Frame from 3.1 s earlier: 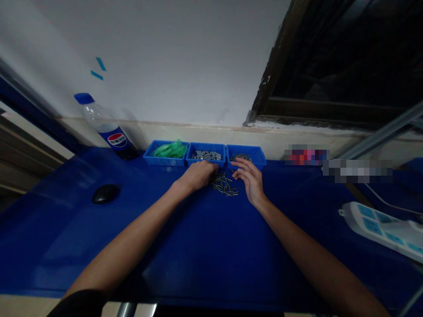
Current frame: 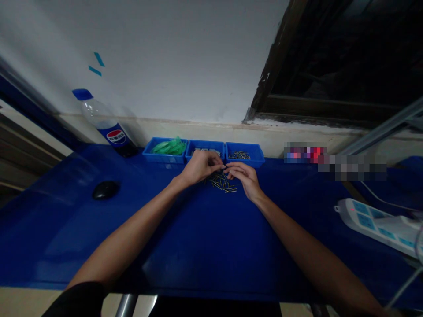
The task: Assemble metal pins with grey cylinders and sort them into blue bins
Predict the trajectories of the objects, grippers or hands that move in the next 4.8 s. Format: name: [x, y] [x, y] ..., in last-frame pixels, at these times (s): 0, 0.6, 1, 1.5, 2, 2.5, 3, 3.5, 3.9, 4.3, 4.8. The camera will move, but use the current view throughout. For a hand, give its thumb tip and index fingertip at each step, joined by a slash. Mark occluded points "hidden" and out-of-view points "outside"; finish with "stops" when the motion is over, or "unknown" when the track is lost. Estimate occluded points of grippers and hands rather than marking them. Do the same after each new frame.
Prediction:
left hand: [225, 167]/[222, 168] [222, 171]/[223, 168] [213, 178]/[212, 170] [200, 182]/[210, 175] [197, 170]/[207, 166] [217, 170]/[222, 163] [218, 172]/[221, 165] [202, 176]/[212, 174] [202, 177]/[214, 172] [208, 171]/[219, 166] [222, 166]/[220, 166]
right hand: [231, 172]/[228, 167] [231, 170]/[228, 165] [234, 168]/[232, 160] [235, 169]/[233, 157] [235, 168]/[233, 159] [228, 171]/[226, 167] [230, 171]/[227, 168] [237, 168]/[235, 157] [236, 167]/[234, 159] [236, 168]/[233, 162] [229, 171]/[228, 165]

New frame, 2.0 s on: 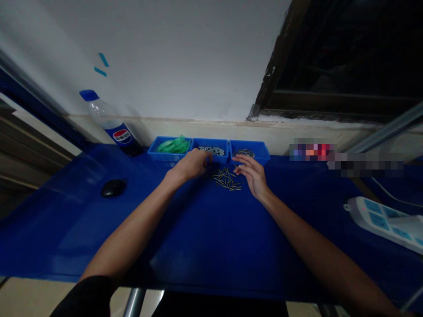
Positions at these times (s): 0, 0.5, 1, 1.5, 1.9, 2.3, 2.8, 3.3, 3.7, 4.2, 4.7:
left hand: [201, 169]/[211, 164] [222, 168]/[226, 161] [222, 170]/[226, 163] [207, 174]/[216, 172] [207, 175]/[218, 170] [212, 169]/[223, 164] [227, 164]/[225, 164] [228, 165]/[223, 164] [227, 168]/[224, 166] [212, 175]/[218, 170] [208, 172]/[219, 169]
right hand: [240, 166]/[238, 157] [232, 169]/[230, 165] [234, 169]/[232, 166] [241, 166]/[239, 155] [241, 165]/[239, 157] [241, 166]/[237, 159] [234, 169]/[232, 163] [233, 169]/[232, 163] [233, 169]/[232, 166] [238, 165]/[239, 151] [241, 165]/[238, 155]

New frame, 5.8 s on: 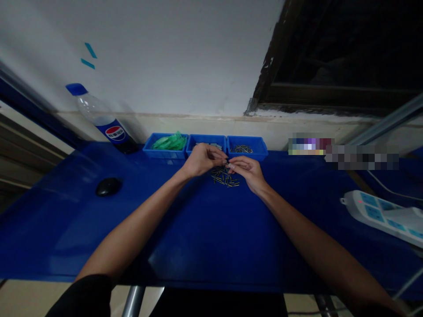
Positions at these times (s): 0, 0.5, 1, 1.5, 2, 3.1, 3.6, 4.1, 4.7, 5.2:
left hand: [227, 162]/[227, 159] [223, 165]/[226, 162] [221, 163]/[224, 160] [210, 170]/[217, 170] [208, 169]/[217, 168] [220, 164]/[225, 160] [213, 169]/[219, 166] [210, 168]/[216, 169] [219, 162]/[225, 157] [221, 163]/[226, 159]
right hand: [230, 166]/[230, 162] [231, 165]/[230, 162] [239, 161]/[235, 160] [241, 161]/[238, 152] [240, 161]/[237, 154] [230, 165]/[229, 162] [237, 160]/[237, 150] [239, 161]/[236, 153] [237, 160]/[234, 155] [232, 165]/[229, 161]

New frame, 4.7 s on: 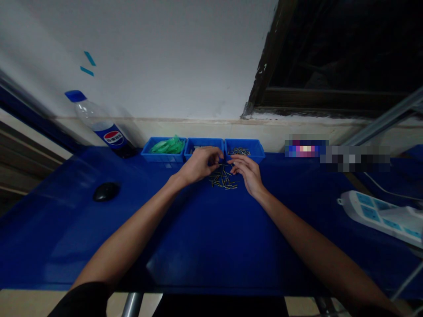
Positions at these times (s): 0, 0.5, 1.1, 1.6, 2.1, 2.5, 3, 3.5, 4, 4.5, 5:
left hand: [217, 165]/[223, 160] [219, 166]/[224, 162] [214, 171]/[219, 167] [210, 172]/[215, 174] [211, 171]/[219, 169] [213, 170]/[218, 172] [212, 169]/[215, 172] [216, 166]/[219, 167] [219, 168]/[222, 165] [212, 173]/[220, 172] [213, 170]/[218, 173]
right hand: [235, 163]/[232, 157] [229, 168]/[227, 164] [238, 162]/[233, 156] [237, 163]/[235, 154] [238, 163]/[234, 156] [238, 163]/[234, 157] [238, 163]/[234, 158] [237, 163]/[233, 158] [227, 168]/[227, 165] [236, 163]/[234, 152] [237, 163]/[233, 156]

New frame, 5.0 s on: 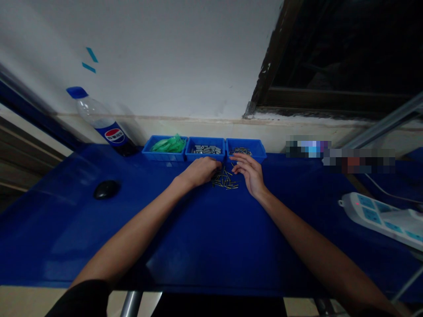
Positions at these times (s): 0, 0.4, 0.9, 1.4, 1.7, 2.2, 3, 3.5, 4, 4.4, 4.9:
left hand: [214, 170]/[219, 172] [213, 167]/[221, 167] [220, 166]/[225, 160] [215, 171]/[222, 167] [214, 173]/[222, 172] unknown
right hand: [239, 163]/[234, 156] [238, 163]/[234, 157] [231, 166]/[228, 162] [237, 162]/[233, 156] [238, 163]/[235, 152] [239, 163]/[235, 157] [240, 162]/[236, 157] [239, 162]/[235, 158] [230, 166]/[228, 162] [235, 163]/[235, 151] [246, 160]/[245, 156]

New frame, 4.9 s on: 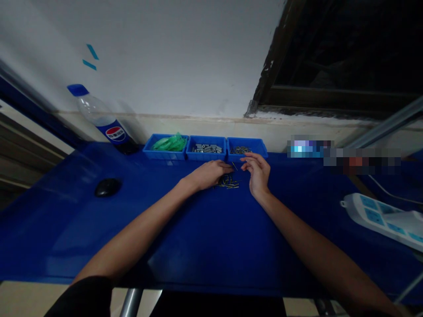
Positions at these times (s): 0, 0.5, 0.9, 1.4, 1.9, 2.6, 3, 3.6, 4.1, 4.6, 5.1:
left hand: [219, 172]/[234, 173] [216, 167]/[221, 168] [223, 164]/[229, 155] [224, 165]/[229, 158] [216, 171]/[226, 174] [216, 170]/[221, 171] [216, 167]/[220, 167] [223, 170]/[224, 167] [220, 174]/[223, 170] [218, 172]/[224, 168] [223, 168]/[222, 164]
right hand: [247, 160]/[246, 156] [245, 160]/[242, 157] [237, 163]/[233, 159] [235, 165]/[231, 163] [247, 160]/[243, 153] [235, 163]/[233, 164] [234, 164]/[232, 165] [229, 172]/[229, 166] [240, 163]/[240, 153] [242, 163]/[239, 157] [231, 172]/[230, 165]

